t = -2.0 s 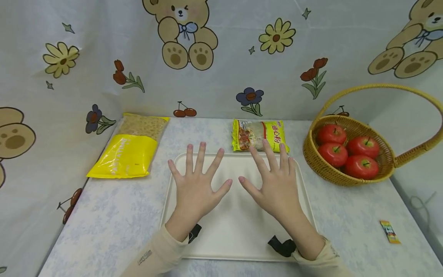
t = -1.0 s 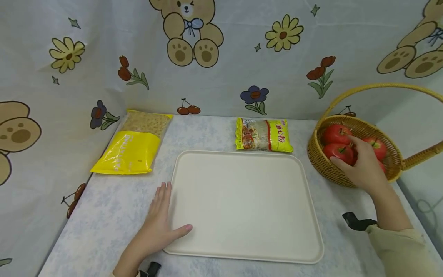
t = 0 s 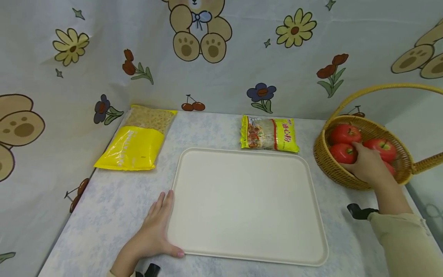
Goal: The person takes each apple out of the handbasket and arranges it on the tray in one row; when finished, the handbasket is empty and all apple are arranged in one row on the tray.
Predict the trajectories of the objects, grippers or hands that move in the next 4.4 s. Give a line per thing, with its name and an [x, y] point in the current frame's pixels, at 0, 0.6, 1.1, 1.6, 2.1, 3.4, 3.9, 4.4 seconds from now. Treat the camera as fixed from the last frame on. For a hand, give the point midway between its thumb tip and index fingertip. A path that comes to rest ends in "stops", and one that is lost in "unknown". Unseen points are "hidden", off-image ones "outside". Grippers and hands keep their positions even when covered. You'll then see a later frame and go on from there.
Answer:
red apple: [343, 154] [352, 147] [312, 144] [239, 157] [199, 166] [188, 168] stops
right hand: [348, 152] [354, 143] [314, 142] [239, 156] [200, 166] [189, 168] [227, 161] [314, 152]

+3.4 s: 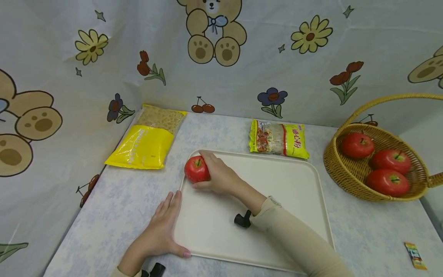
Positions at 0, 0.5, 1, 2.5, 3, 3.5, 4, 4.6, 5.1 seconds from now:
red apple: [388, 183] [388, 183] [388, 183] [377, 175] [383, 167] [342, 158] [257, 166] [226, 174] [223, 174]
right hand: [198, 169] [237, 164] [326, 159] [384, 170] [386, 164] [341, 154] [256, 164] [225, 173] [223, 172]

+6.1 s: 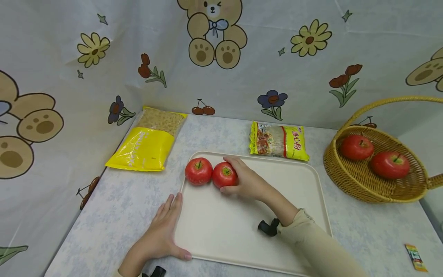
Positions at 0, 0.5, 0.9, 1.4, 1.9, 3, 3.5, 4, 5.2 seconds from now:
red apple: [356, 147] [356, 147] [356, 147] [356, 147] [353, 144] [360, 144] [317, 153] [269, 167] [254, 178]
right hand: [225, 174] [264, 162] [337, 150] [361, 145] [362, 142] [365, 140] [318, 150] [269, 167] [253, 179]

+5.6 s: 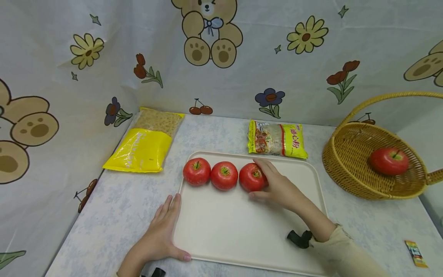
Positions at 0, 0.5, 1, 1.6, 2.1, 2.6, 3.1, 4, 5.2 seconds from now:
red apple: [389, 161] [389, 161] [389, 161] [387, 161] [387, 160] [381, 158] [376, 153] [295, 173] [284, 182]
right hand: [254, 177] [290, 166] [371, 146] [403, 152] [400, 153] [391, 156] [381, 148] [293, 170] [282, 178]

